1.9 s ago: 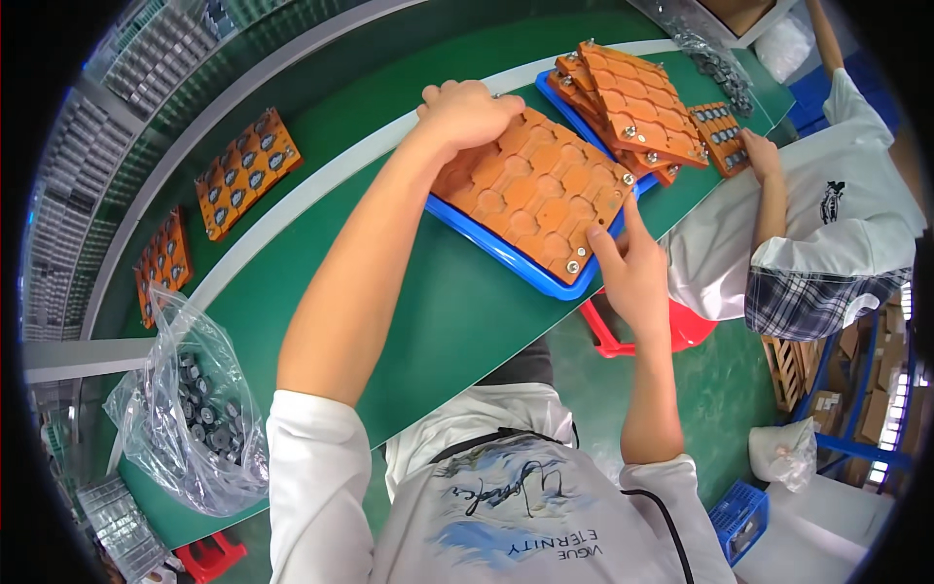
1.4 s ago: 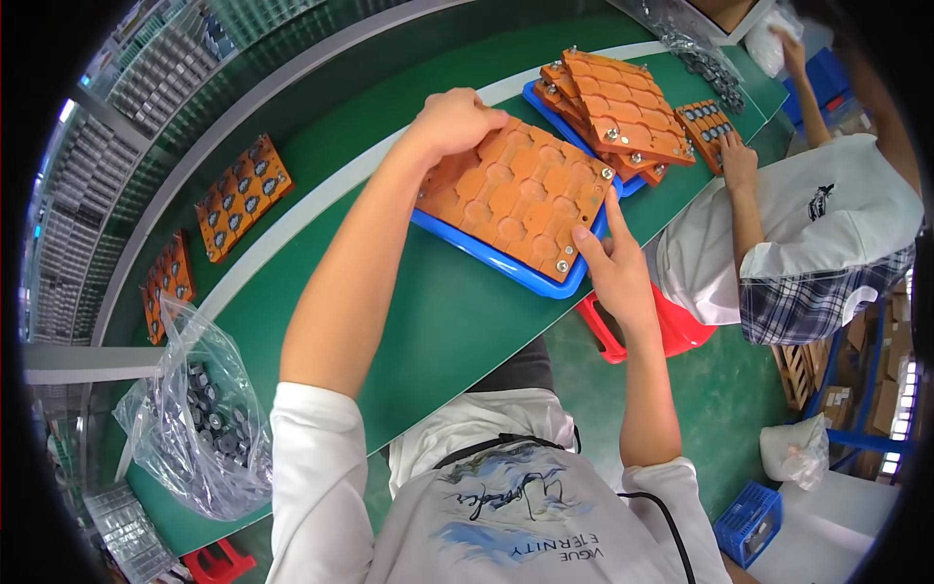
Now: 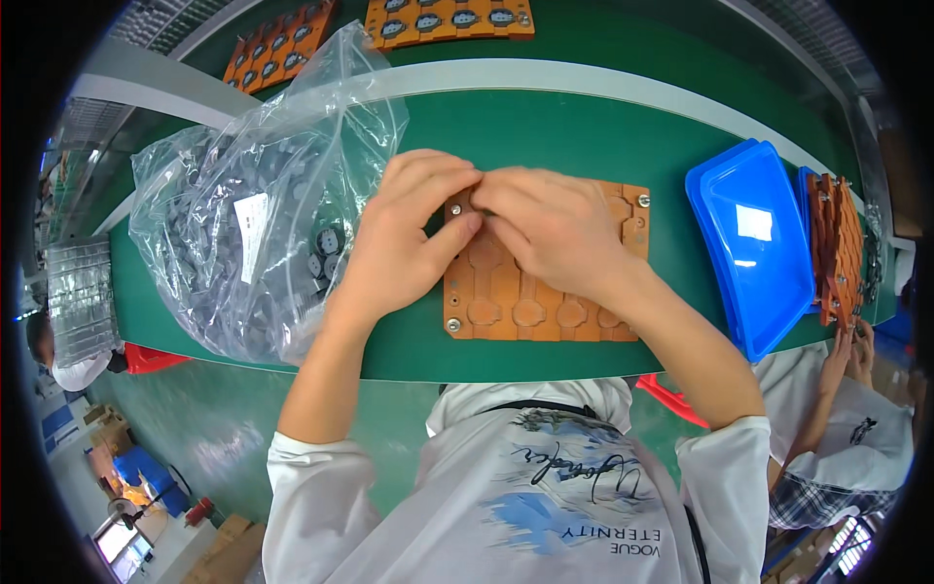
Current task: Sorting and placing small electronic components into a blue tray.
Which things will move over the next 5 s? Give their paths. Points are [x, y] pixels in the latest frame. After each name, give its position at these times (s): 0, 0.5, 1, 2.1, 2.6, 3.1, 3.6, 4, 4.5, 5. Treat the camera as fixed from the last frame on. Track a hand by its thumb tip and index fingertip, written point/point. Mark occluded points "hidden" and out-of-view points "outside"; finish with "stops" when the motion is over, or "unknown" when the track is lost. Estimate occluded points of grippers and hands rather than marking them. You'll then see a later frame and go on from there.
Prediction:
small gray component: [474, 201] [490, 197] [497, 199] [496, 199] [487, 199] stops
small gray component: hidden [579, 186] [553, 222] [539, 208] [537, 196] [544, 202] [539, 202] stops
small gray component: hidden hidden hidden hidden hidden hidden hidden hidden [575, 179] [562, 210]
left hand: [463, 223]/[475, 178] [491, 217]/[496, 193] [491, 215]/[507, 179] [484, 213]/[500, 181] [322, 175]/[290, 144] [380, 196]/[350, 173] [562, 224]/[525, 202] [669, 303]/[657, 254] [591, 201]/[590, 155] [543, 211]/[572, 196]
right hand: [488, 222]/[474, 187] [565, 199]/[564, 150] [568, 234]/[547, 202] [564, 221]/[544, 185] [544, 212]/[545, 182] [563, 220]/[566, 191] [611, 173]/[535, 153] [680, 204]/[636, 173] [654, 241]/[636, 216] [679, 303]/[667, 256]

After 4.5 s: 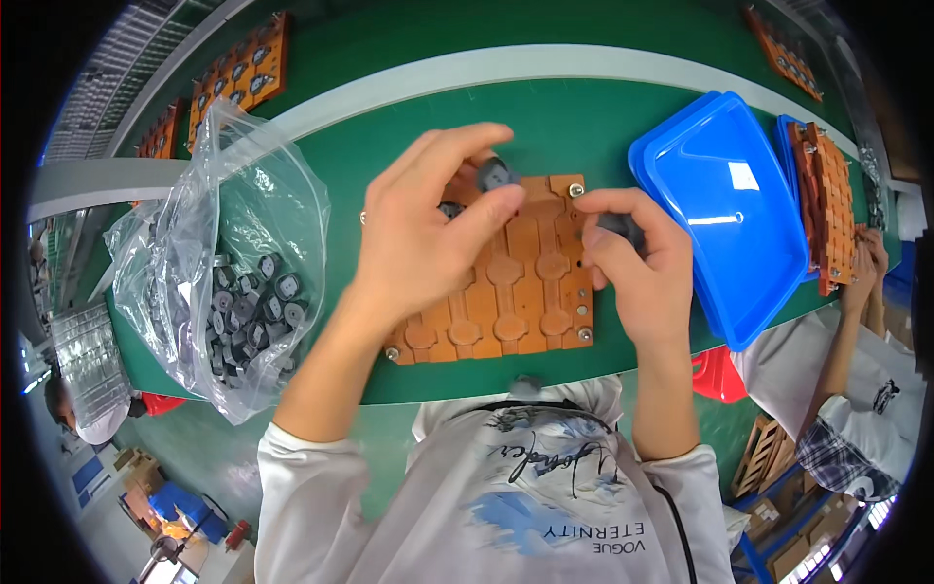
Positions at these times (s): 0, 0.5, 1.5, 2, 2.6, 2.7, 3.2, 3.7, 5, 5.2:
small gray component: [496, 177] [496, 212] [452, 156] hidden hidden hidden hidden [492, 210] stops
left hand: [513, 200]/[504, 149] [469, 217]/[497, 196] [423, 149]/[440, 112] [369, 125]/[384, 97] [402, 143]/[422, 108] [424, 153]/[442, 119] [482, 184]/[477, 154] [255, 248]/[253, 227] [429, 279]/[413, 246] [414, 289]/[407, 254]
right hand: [597, 231]/[573, 204] [639, 294]/[619, 242] [524, 487]/[516, 479] [526, 489]/[501, 465] [554, 489]/[531, 476] [559, 489]/[534, 475] [615, 430]/[595, 392] [561, 201]/[550, 162] [572, 200]/[579, 194] [586, 197]/[592, 178]

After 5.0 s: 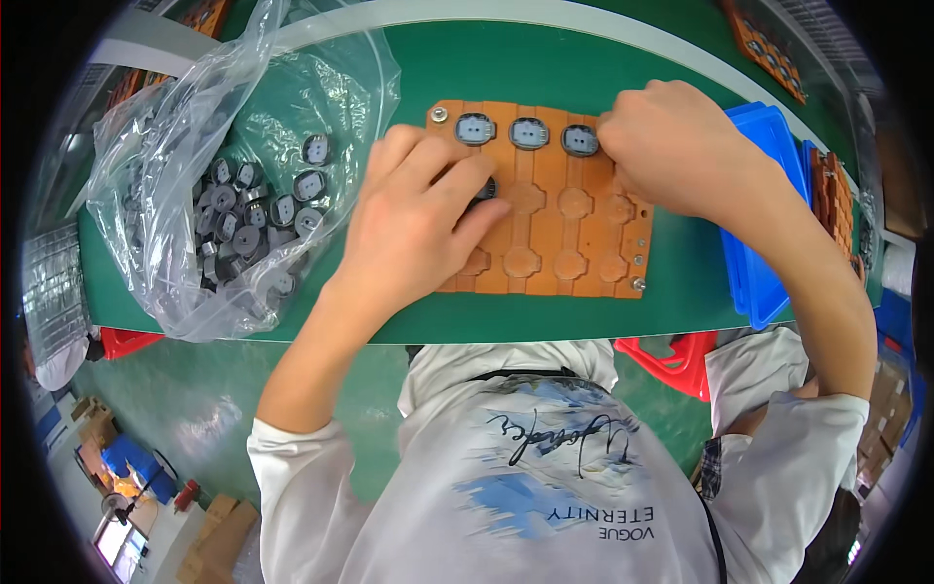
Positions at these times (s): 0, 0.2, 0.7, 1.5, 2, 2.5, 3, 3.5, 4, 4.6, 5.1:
small gray component: [621, 148] [621, 149] [625, 150] [631, 152] [598, 139] hidden hidden hidden [584, 139] [604, 146] [623, 147]
small gray component: [483, 188] [472, 196] [478, 205] [463, 198] [453, 194] [389, 147] [397, 153] [380, 146] [426, 187] [453, 195] [470, 193]
left hand: [485, 205]/[484, 162] [464, 215]/[472, 170] [455, 225]/[489, 176] [459, 220]/[491, 182] [445, 212]/[467, 177] [390, 165]/[406, 130] [396, 171]/[413, 136] [384, 164]/[400, 127] [424, 206]/[448, 175] [445, 216]/[463, 182] [463, 216]/[473, 186]
right hand: [637, 160]/[646, 155] [646, 162]/[655, 145] [636, 161]/[642, 141] [647, 166]/[648, 133] [624, 153]/[614, 129] [596, 140]/[569, 109] [580, 136]/[556, 105] [575, 113]/[567, 95] [593, 158]/[600, 139] [612, 168]/[613, 138] [601, 206]/[592, 166]

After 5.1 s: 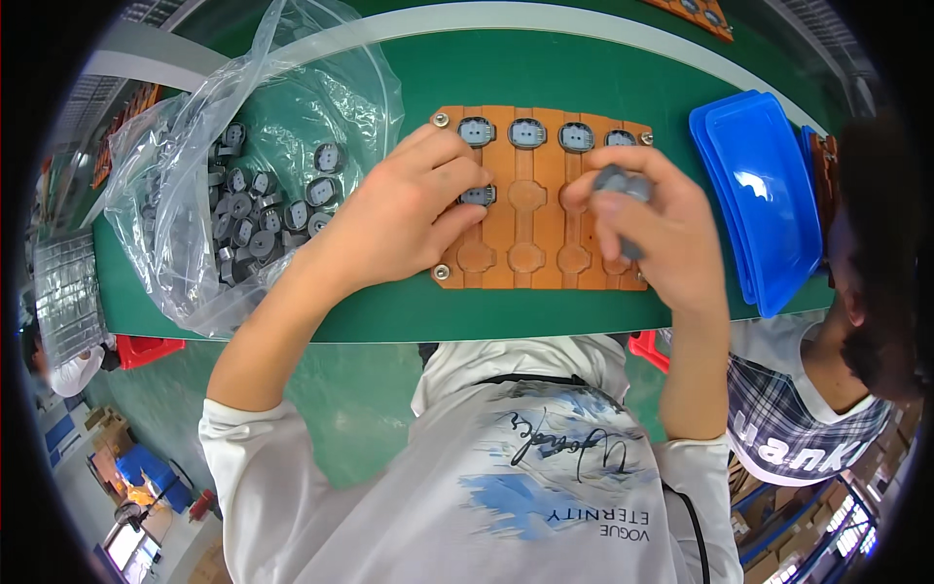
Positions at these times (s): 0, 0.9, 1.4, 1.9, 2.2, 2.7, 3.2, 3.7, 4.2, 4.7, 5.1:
small gray component: hidden hidden [529, 207] [525, 187] [535, 198] stops
small gray component: [616, 182] [636, 188] [636, 201] [585, 200] [582, 196] stops
small gray component: hidden hidden hidden hidden hidden hidden hidden hidden [712, 211] [635, 201] [628, 203]
left hand: [471, 215]/[479, 185] [323, 152]/[323, 138] [510, 213]/[540, 172] [513, 213]/[548, 186] [511, 219]/[544, 176] [464, 206]/[487, 171] [462, 211]/[485, 177] [460, 207]/[492, 175] [499, 212]/[525, 171] [497, 213]/[511, 174] [321, 201]/[321, 169]
right hand: [605, 199]/[594, 161] [625, 202]/[629, 169] [641, 230]/[644, 175] [600, 224]/[599, 179] [588, 217]/[592, 176] [591, 225]/[592, 181] [586, 214]/[586, 171] [591, 210]/[596, 196] [707, 179]/[679, 143] [622, 210]/[630, 158] [635, 232]/[623, 182]

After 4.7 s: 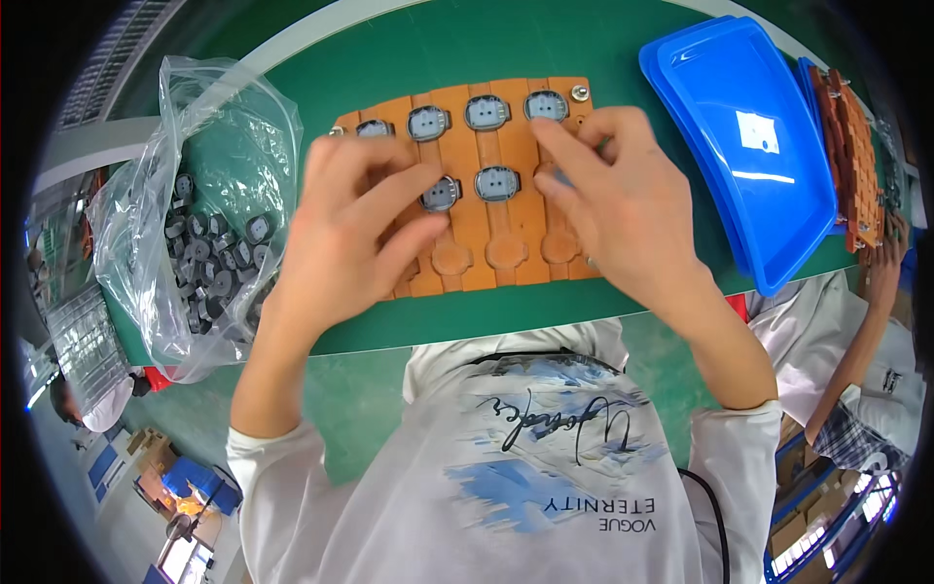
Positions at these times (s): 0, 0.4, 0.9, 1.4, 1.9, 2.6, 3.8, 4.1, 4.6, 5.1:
small gray component: hidden hidden [311, 249] [408, 274] [404, 269] [400, 273] [388, 275] [388, 275] hidden hidden
small gray component: hidden hidden hidden hidden [647, 192] [627, 208] [471, 252] [460, 252] hidden hidden
left hand: [416, 217]/[417, 175] [266, 232]/[259, 202] [335, 257]/[312, 228] [415, 298]/[423, 259] [406, 290]/[406, 246] [395, 285]/[401, 251] [270, 254]/[260, 215] [269, 260]/[265, 233] [515, 250]/[513, 166] [482, 278]/[510, 237]
right hand: [565, 184]/[560, 124] [585, 206]/[559, 151] [571, 202]/[560, 151] [578, 198]/[565, 153] [620, 193]/[627, 168] [646, 232]/[634, 183] [487, 273]/[463, 239] [479, 269]/[457, 224] [522, 186]/[488, 153] [621, 258]/[633, 206]

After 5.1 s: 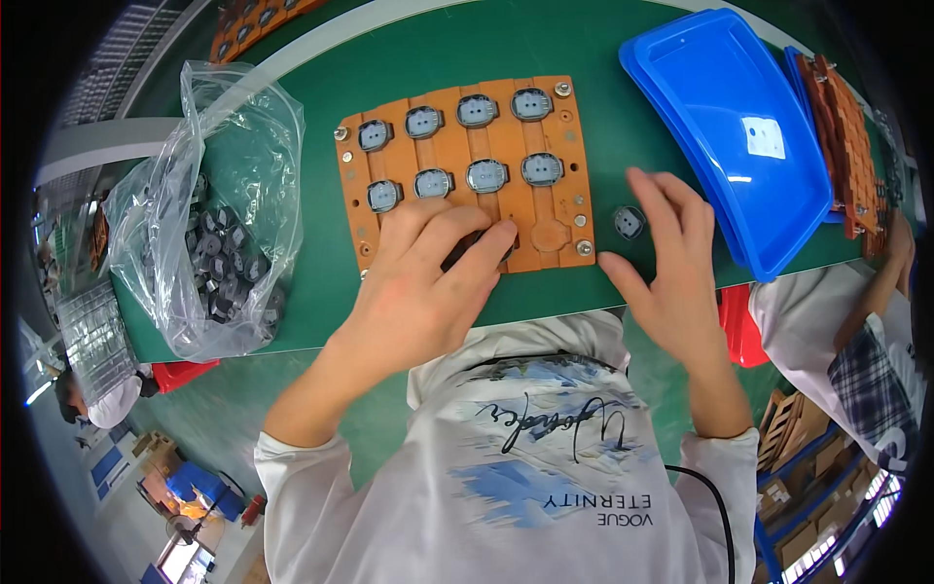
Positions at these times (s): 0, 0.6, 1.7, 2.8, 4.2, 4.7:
orange twelve-slot fixture plate: [463, 178] [463, 178] [463, 178] [418, 8] outside outside
blue plastic tray: [730, 139] [730, 139] [730, 139] [730, 139] [689, 103] [502, 167]
small gray component: [375, 134] [375, 134] [375, 134] outside hidden hidden
small gray component: [423, 121] [423, 121] [423, 121] outside hidden hidden
small gray component: [476, 111] [476, 111] [476, 111] outside hidden hidden
small gray component: [531, 104] [531, 104] [531, 104] outside hidden hidden
small gray component: [384, 194] [384, 194] [384, 194] [337, 27] hidden hidden
small gray component: [433, 182] [433, 182] [433, 182] [384, 3] hidden hidden
small gray component: [487, 175] [487, 175] [487, 175] outside hidden hidden
small gray component: [499, 244] [504, 245] hidden [457, 36] hidden hidden
small gray component: [628, 222] [613, 223] [558, 235] [516, 24] hidden hidden
left hand: [480, 271]/[505, 228] [487, 270]/[507, 232] [497, 259]/[498, 244] [320, 15]/[311, 4] [243, 166]/[207, 160] [259, 164]/[242, 160]
right hand: [618, 253]/[626, 199] [607, 252]/[617, 199] [575, 260]/[564, 222] outside outside [466, 106]/[463, 57]

